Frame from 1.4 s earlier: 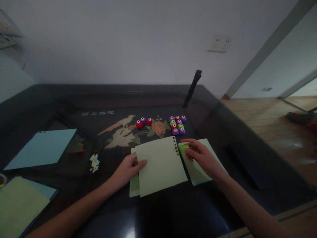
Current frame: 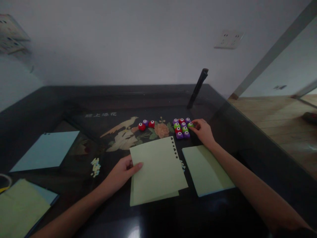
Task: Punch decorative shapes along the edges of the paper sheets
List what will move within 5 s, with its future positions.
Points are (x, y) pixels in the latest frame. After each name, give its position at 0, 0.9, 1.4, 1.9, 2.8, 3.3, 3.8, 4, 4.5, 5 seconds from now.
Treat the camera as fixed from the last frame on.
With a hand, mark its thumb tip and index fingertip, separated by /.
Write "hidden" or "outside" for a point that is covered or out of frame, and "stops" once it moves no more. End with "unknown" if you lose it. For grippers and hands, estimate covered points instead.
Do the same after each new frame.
red craft punch: (142, 127) (142, 127) (142, 127) (142, 127) (142, 127) (142, 127) (142, 127) (142, 128) (175, 163) (181, 169)
light green paper sheet: (158, 170) (155, 161) (181, 151) (214, 168) (208, 164) stops
left hand: (145, 163)/(146, 161) (138, 156)/(139, 150) (160, 139)/(163, 134) (190, 151)/(194, 143) (169, 138)/(171, 138) (138, 130)/(140, 128) (144, 131)/(142, 126) (144, 132)/(143, 128) (175, 166)/(176, 158) (173, 165)/(176, 156)
right hand: (190, 126)/(191, 124) (173, 164)/(173, 155) (198, 156)/(199, 147) (232, 170)/(233, 163) (231, 172)/(231, 171) (198, 166)/(198, 167) (189, 170)/(187, 173) (188, 170)/(186, 173) (179, 165)/(176, 160) (178, 175)/(176, 165)

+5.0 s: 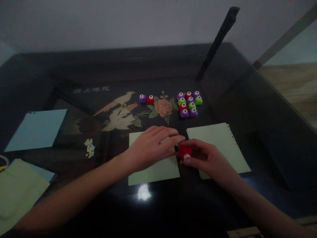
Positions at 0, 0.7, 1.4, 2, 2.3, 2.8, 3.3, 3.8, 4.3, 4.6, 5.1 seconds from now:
red craft punch: (185, 153) (188, 149) (184, 155) (179, 164) (178, 166) (176, 169) (175, 167) (175, 166) stops
light green paper sheet: (154, 162) (152, 157) (148, 168) (147, 174) (148, 173) (149, 172) (149, 171) stops
left hand: (174, 149)/(179, 138) (167, 148)/(167, 130) (159, 146)/(157, 145) (162, 152)/(158, 153) (163, 153)/(159, 154) (166, 153)/(159, 154) (166, 152)/(159, 152) (166, 152)/(159, 152) (167, 151)/(158, 152) stops
right hand: (181, 161)/(178, 149) (183, 157)/(181, 144) (181, 163)/(176, 149) (177, 167)/(172, 161) (176, 170)/(172, 162) (173, 178)/(172, 166) (172, 177)/(170, 165) (172, 174)/(169, 165) stops

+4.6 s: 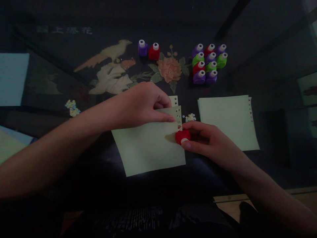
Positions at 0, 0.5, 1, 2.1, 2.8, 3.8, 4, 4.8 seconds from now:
red craft punch: (183, 138) (183, 137) (183, 137) (184, 138) (203, 121) (202, 120) stops
light green paper sheet: (150, 139) (151, 140) (151, 141) (153, 141) (169, 128) (171, 126) (172, 126) (169, 126)
left hand: (175, 120)/(160, 121) (174, 118)/(159, 120) (174, 118)/(161, 119) (177, 118)/(164, 119) (199, 103)/(183, 104) (196, 104)/(185, 105) (197, 104)/(188, 106) (193, 105)/(185, 107)
right hand: (178, 145)/(176, 136) (178, 146)/(176, 136) (177, 146)/(177, 136) (179, 143)/(178, 137) (197, 124)/(194, 121) (196, 123)/(194, 118) (196, 124)/(195, 119) (196, 129)/(192, 119)

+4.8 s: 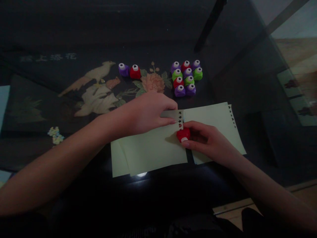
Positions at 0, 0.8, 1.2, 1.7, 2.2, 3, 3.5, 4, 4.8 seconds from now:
red craft punch: (183, 135) (187, 132) (191, 128) (196, 124) (206, 112) (201, 82) stops
light green paper sheet: (154, 143) (156, 144) (154, 143) (151, 142) (149, 146) (148, 153) (149, 151) (149, 150) (152, 149)
left hand: (174, 120)/(168, 122) (177, 122)/(170, 123) (176, 121)/(168, 122) (172, 120)/(163, 122) (175, 123)/(168, 125) (177, 129)/(170, 130) (175, 127)/(170, 128) (174, 125)/(169, 128) (174, 129)/(172, 130)
right hand: (179, 144)/(177, 133) (183, 139)/(179, 128) (188, 134)/(183, 123) (195, 126)/(188, 117) (204, 119)/(197, 107) (198, 86)/(200, 79) (197, 84)/(199, 79) (190, 133)/(190, 132) (183, 146)/(186, 145)

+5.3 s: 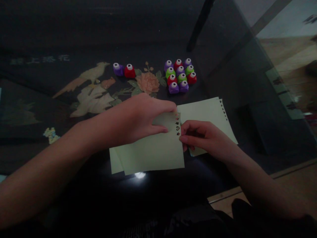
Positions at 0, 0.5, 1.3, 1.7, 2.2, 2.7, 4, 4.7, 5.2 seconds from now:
light green paper sheet: (151, 142) (153, 141) (152, 134) (154, 135) (155, 135) (156, 136) (153, 138) (148, 160) (147, 158)
left hand: (165, 123)/(170, 121) (167, 123)/(173, 118) (172, 148)/(170, 150) (168, 148)/(168, 153) (168, 150)/(168, 155) (169, 152)/(168, 158) (167, 150)/(167, 157) (169, 122)/(167, 126) (170, 117)/(167, 121)
right hand: (178, 139)/(181, 139) (180, 139)/(182, 140) (173, 146)/(177, 146) (173, 145)/(176, 148) (175, 146)/(176, 150) (175, 148)/(178, 153) (176, 151)/(177, 154) (178, 160)/(177, 164) (177, 158)/(175, 162)

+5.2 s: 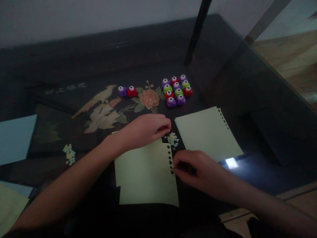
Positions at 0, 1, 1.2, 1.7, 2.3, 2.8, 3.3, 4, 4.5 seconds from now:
light green paper sheet: (148, 171) (168, 137) (196, 134) (208, 137) (207, 136) (206, 135) (205, 135) (202, 133) (202, 133)
left hand: (168, 130)/(166, 133) (159, 117)/(158, 118) (180, 115)/(181, 111) (194, 117)/(194, 113) (179, 141)/(190, 118) (180, 136)/(188, 120) (185, 142)/(195, 118) (182, 134)/(195, 117) (179, 125)/(196, 117)
right hand: (177, 171)/(175, 175) (203, 145)/(202, 142) (231, 142)/(226, 134) (240, 145)/(238, 139) (228, 153)/(233, 133) (227, 152)/(230, 132) (224, 151)/(226, 132) (211, 156)/(213, 141) (207, 157)/(208, 145)

